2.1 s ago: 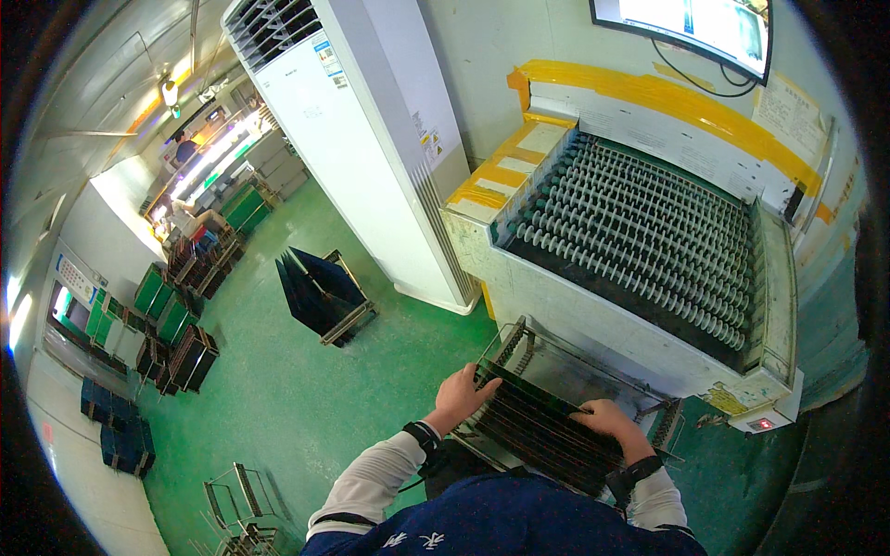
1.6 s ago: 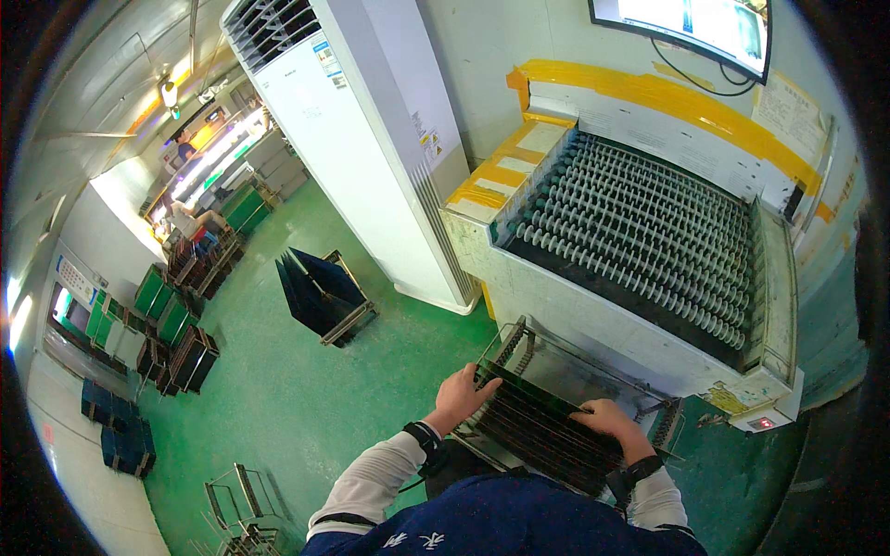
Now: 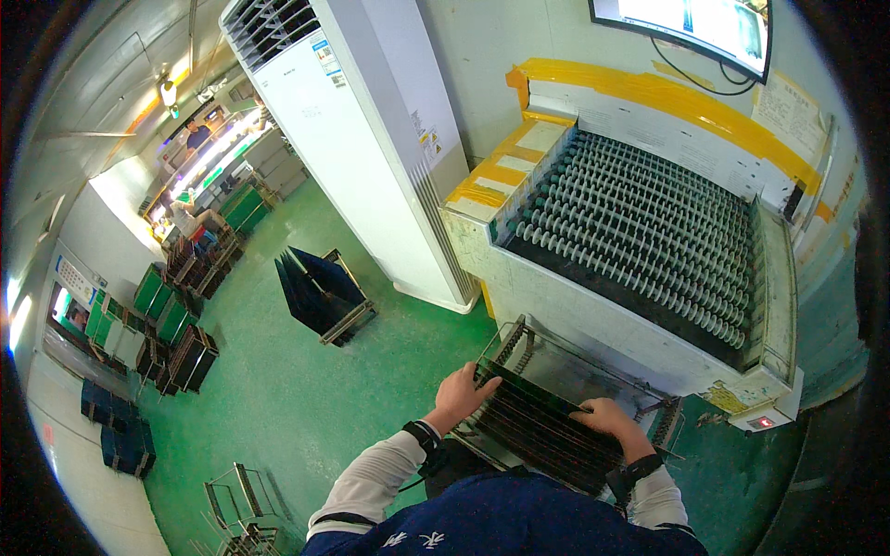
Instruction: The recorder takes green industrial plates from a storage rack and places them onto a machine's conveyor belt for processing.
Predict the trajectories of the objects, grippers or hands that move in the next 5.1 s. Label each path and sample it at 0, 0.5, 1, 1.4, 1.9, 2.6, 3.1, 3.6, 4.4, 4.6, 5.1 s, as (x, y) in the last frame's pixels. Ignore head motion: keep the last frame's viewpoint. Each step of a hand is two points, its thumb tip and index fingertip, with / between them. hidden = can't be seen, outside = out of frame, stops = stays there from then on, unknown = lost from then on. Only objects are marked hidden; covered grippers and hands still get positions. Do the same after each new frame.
green rectangular plate: (534, 393) (534, 393) (534, 392) (534, 389) (536, 387) (669, 279) (658, 230) (661, 210) (657, 200) (657, 199) (665, 192)
right hand: (569, 418)/(579, 412) (570, 418)/(580, 412) (569, 417)/(580, 413) (572, 414)/(581, 408) (579, 410)/(588, 406) (738, 320)/(739, 309) (690, 277)/(691, 278) (668, 244)/(655, 253) (656, 245)/(663, 229) (658, 243)/(665, 228) (607, 340)/(601, 332)

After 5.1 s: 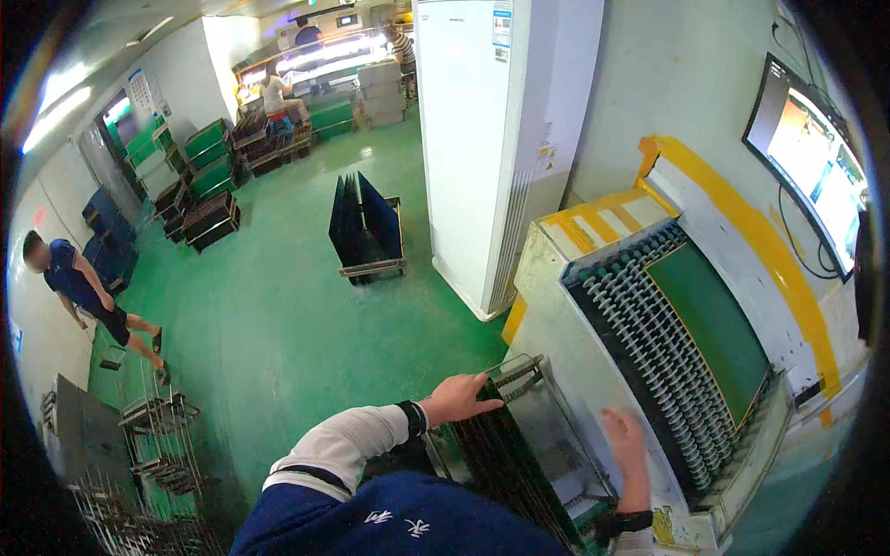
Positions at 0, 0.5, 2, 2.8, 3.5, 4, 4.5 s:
green rectangular plate: hidden (514, 447) (654, 413) (677, 393) (693, 385) (699, 379) (699, 377)
right hand: (607, 421)/(605, 411) (542, 464)/(545, 464) (709, 475)/(716, 467) (642, 450)/(640, 448) (627, 424)/(607, 422) (635, 418)/(615, 415) (638, 414)/(619, 412)

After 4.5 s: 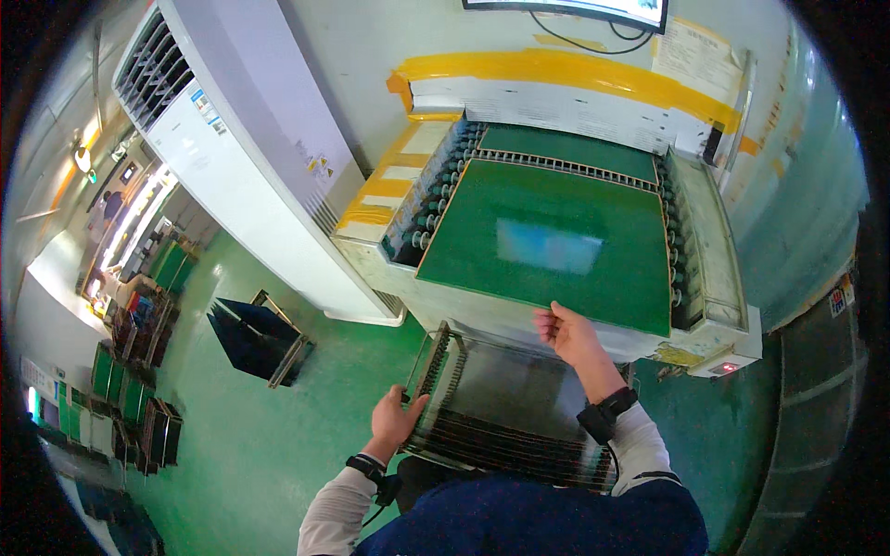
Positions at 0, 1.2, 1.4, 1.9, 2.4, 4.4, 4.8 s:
green rectangular plate: (552, 242) (299, 390) stops
right hand: (555, 301)/(538, 312) (524, 422)/(526, 415) (525, 416)/(529, 411) (526, 414)/(536, 408) (523, 420)/(532, 409) stops

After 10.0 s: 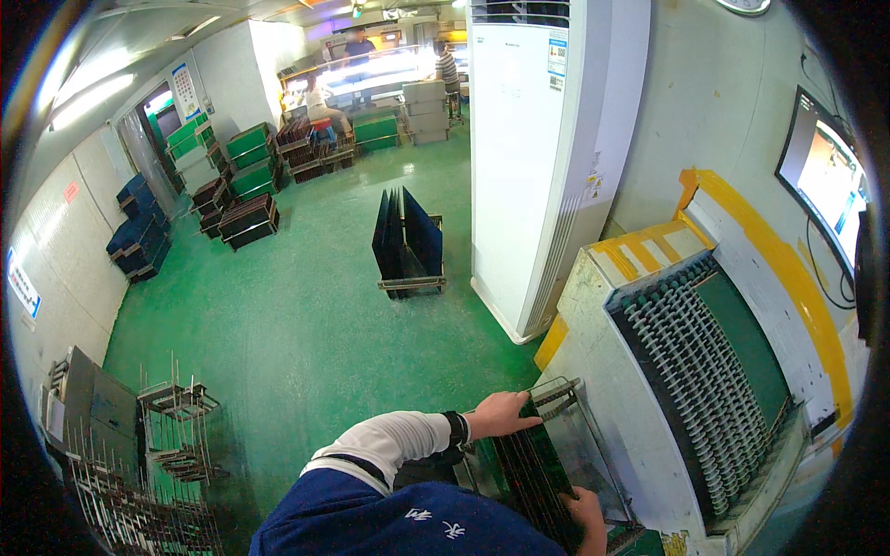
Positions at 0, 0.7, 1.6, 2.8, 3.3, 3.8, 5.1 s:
green rectangular plate: (551, 450) (550, 453) (535, 462) (717, 390) (727, 403) (753, 385) (748, 360)
right hand: (560, 497)/(564, 491) (561, 496)/(566, 490) (560, 496)/(568, 493) (724, 481)/(732, 470) (701, 456)/(703, 453) (701, 435)/(687, 432) (560, 493)/(560, 490)

